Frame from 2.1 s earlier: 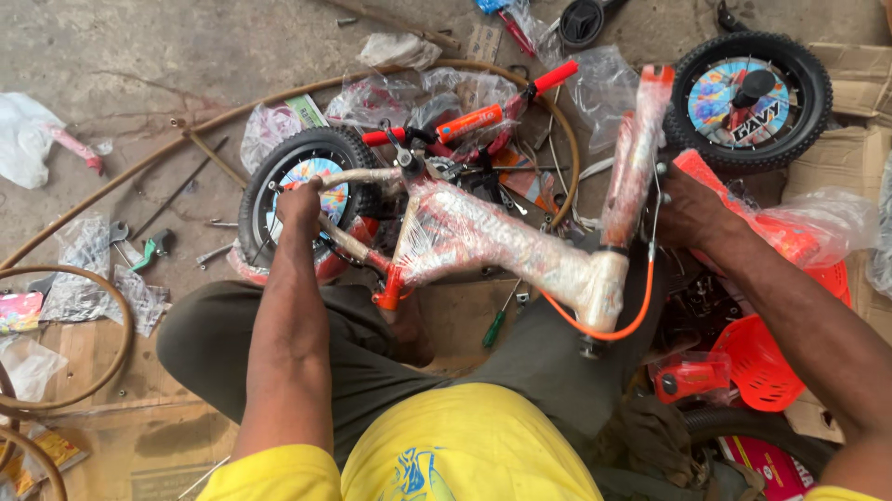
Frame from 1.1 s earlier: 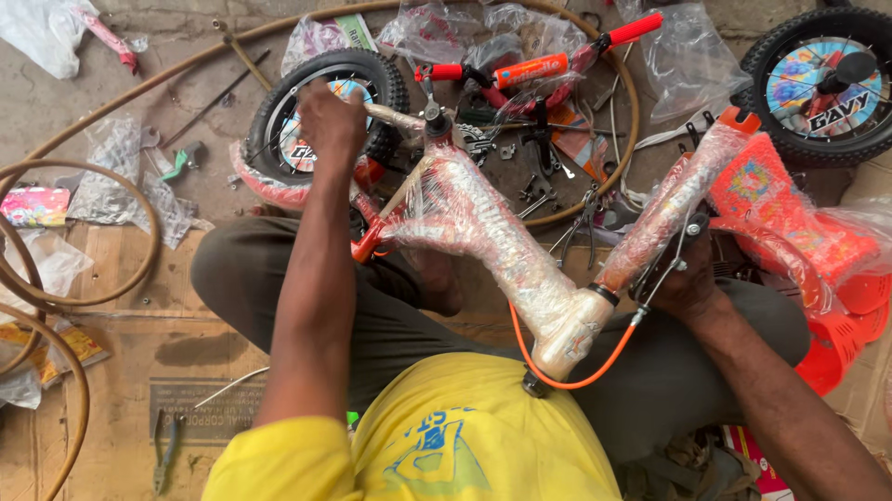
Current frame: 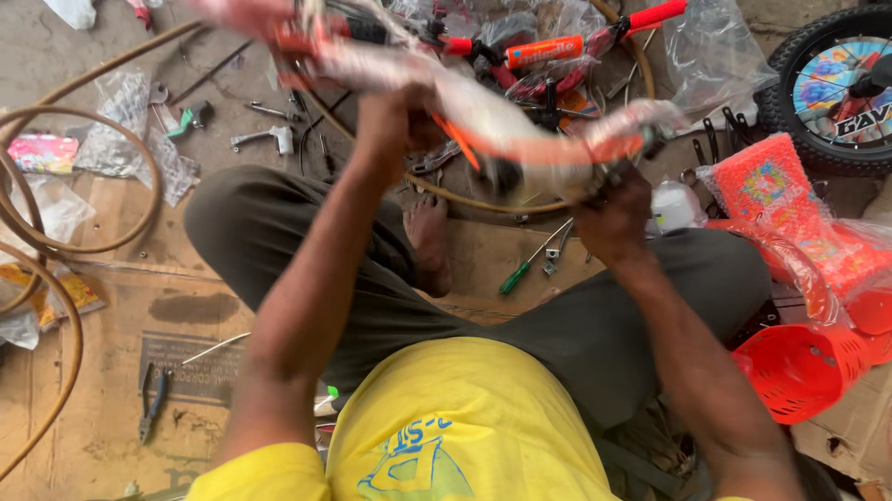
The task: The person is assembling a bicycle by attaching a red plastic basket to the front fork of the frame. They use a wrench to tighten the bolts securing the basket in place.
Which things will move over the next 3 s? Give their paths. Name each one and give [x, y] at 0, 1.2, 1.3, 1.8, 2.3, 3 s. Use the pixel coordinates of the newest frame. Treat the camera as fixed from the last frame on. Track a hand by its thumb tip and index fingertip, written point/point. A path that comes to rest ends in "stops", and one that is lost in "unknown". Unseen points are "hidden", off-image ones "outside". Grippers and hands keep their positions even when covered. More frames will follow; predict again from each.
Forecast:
plastic-wrapped child's bicycle frame: [439, 90] [360, 112] [359, 106] [383, 120] [402, 127] [372, 88]
black headset locknut: [499, 174] [499, 174] [499, 174] [499, 174] [441, 186] hidden
left hand: [422, 88]/[430, 99] [492, 201]/[496, 201] [495, 211]/[502, 203] [478, 209]/[473, 197] [477, 224]/[463, 208] [470, 311]/[459, 295]
right hand: [569, 192]/[583, 161] [597, 164]/[597, 118] [562, 196]/[540, 160] [519, 191]/[511, 172] [448, 165]/[443, 148] [414, 203]/[418, 174]

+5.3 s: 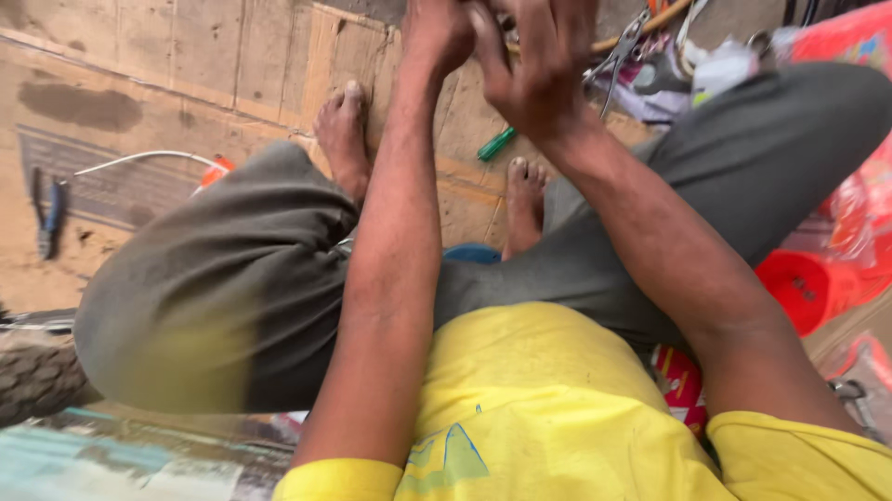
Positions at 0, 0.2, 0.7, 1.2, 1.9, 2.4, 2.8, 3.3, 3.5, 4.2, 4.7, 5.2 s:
large double open-ended wrench: hidden hidden hidden hidden hidden hidden hidden hidden hidden outside outside [532, 97]
left hand: outside outside outside outside outside/[466, 2] outside outside outside/[457, 6] outside outside outside outside
right hand: [471, 77]/[478, 50] [431, 168]/[435, 152] [425, 205]/[425, 198] [562, 60]/[559, 44] outside outside outside [659, 25]/[665, 9] [658, 32]/[668, 12] outside outside [521, 75]/[510, 55]

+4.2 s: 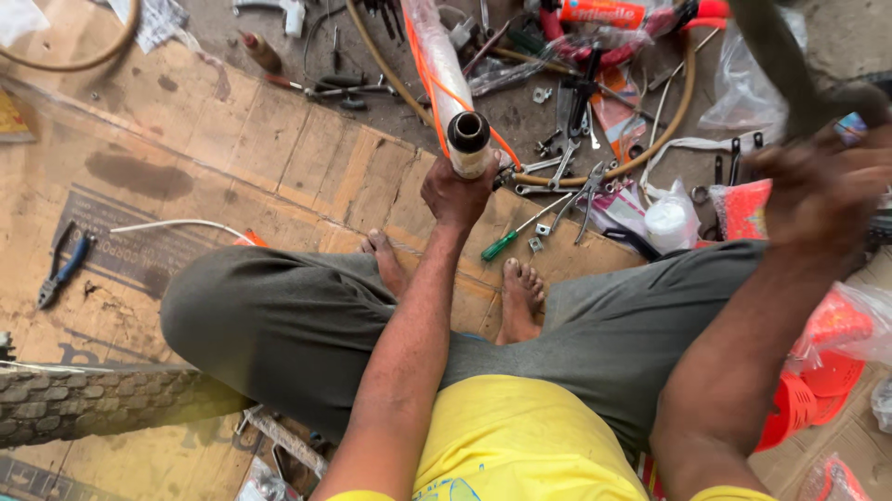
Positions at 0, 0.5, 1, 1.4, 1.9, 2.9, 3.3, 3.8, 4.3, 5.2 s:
plastic-wrapped child's bicycle frame: [435, 58] [429, 28] [428, 29] [440, 47] [445, 41] [438, 50] [435, 39] [429, 35] [426, 35] [430, 24]
large double open-ended wrench: [787, 70] [633, 116] [499, 246] [454, 248] [473, 251] [518, 244] [536, 242] stops
black headset locknut: [468, 131] [468, 131] [468, 131] [485, 134] [500, 135] [484, 130] [484, 130] [480, 125] [472, 132] [487, 111]
left hand: [498, 157]/[470, 156] [499, 160]/[472, 157] [497, 164]/[477, 158] [465, 193]/[452, 191] [501, 183]/[490, 176] [504, 172]/[488, 173] [504, 160]/[483, 159] [492, 164]/[468, 160] [492, 171]/[473, 160] [486, 162]/[465, 160]
right hand: [758, 167]/[777, 152] [596, 179]/[597, 147] [498, 226]/[492, 210] [455, 222]/[462, 195] [471, 219]/[470, 199] outside [544, 90]/[536, 68] [485, 167]/[460, 105] [475, 159]/[471, 107] [477, 151]/[490, 83]

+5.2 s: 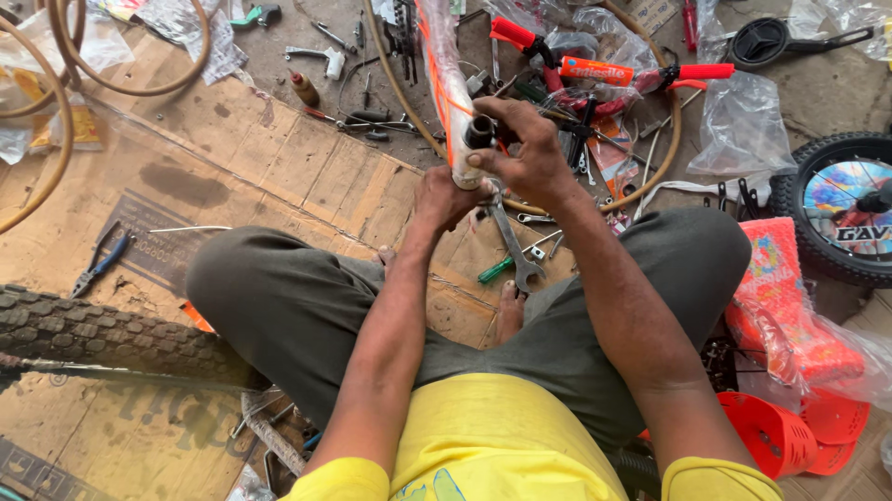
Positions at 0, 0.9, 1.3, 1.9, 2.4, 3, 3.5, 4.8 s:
plastic-wrapped child's bicycle frame: [443, 72] [427, 66] [424, 53] [425, 67] [426, 56] [429, 60] stops
black headset locknut: [479, 132] [448, 146] [451, 150] hidden hidden hidden hidden hidden
left hand: [485, 187]/[468, 186] [483, 191]/[461, 191] [484, 171]/[415, 139] [466, 160]/[441, 135] [473, 159]/[450, 137] [474, 158]/[449, 137] [478, 155]/[448, 130] [474, 155]/[452, 128]
right hand: [469, 163]/[480, 107] [438, 165]/[462, 141] [468, 173]/[434, 150] [430, 212]/[406, 194] [444, 166]/[446, 141] [444, 156]/[442, 138] [451, 165]/[435, 141] [428, 161]/[464, 147]

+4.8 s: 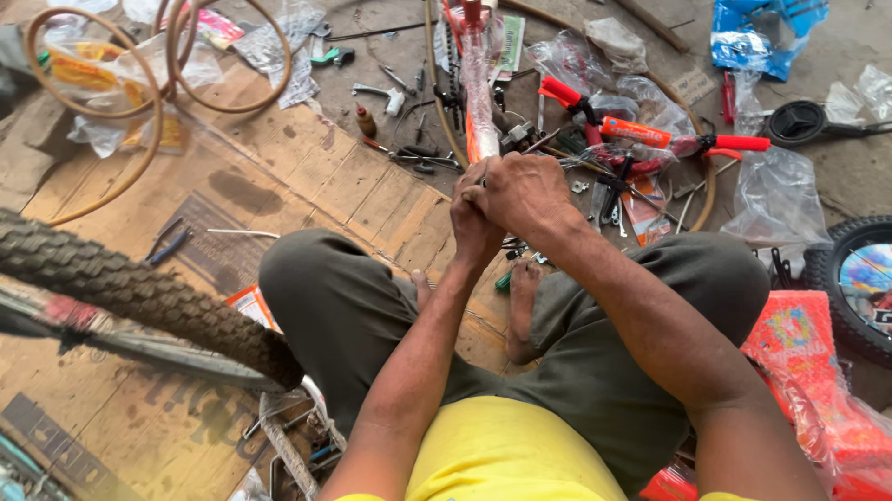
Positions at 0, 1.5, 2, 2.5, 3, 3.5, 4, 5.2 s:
plastic-wrapped child's bicycle frame: [479, 109] [479, 91] [481, 96] [481, 92] [480, 91] stops
right hand: [469, 191]/[503, 183] [487, 202]/[476, 189] [490, 200]/[487, 175] [474, 194]/[511, 171] [493, 203]/[478, 188] [469, 193]/[505, 172] [507, 203]/[470, 191] [469, 192]/[509, 177]

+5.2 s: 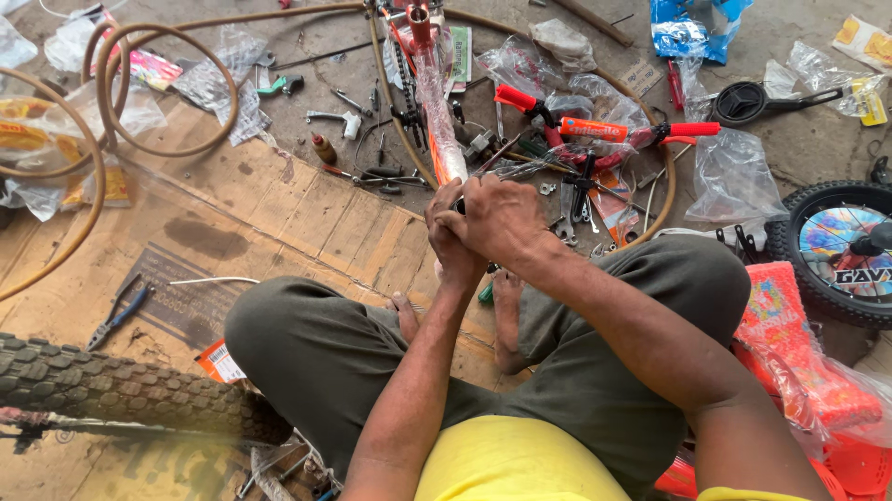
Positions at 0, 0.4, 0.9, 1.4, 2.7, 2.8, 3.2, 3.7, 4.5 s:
right hand: [444, 221]/[482, 200] [451, 222]/[479, 200] [449, 220]/[475, 202] [455, 222]/[479, 190] [472, 220]/[438, 197] [459, 212]/[476, 189] [478, 226]/[444, 209] [478, 223]/[443, 205] [467, 216]/[454, 196]

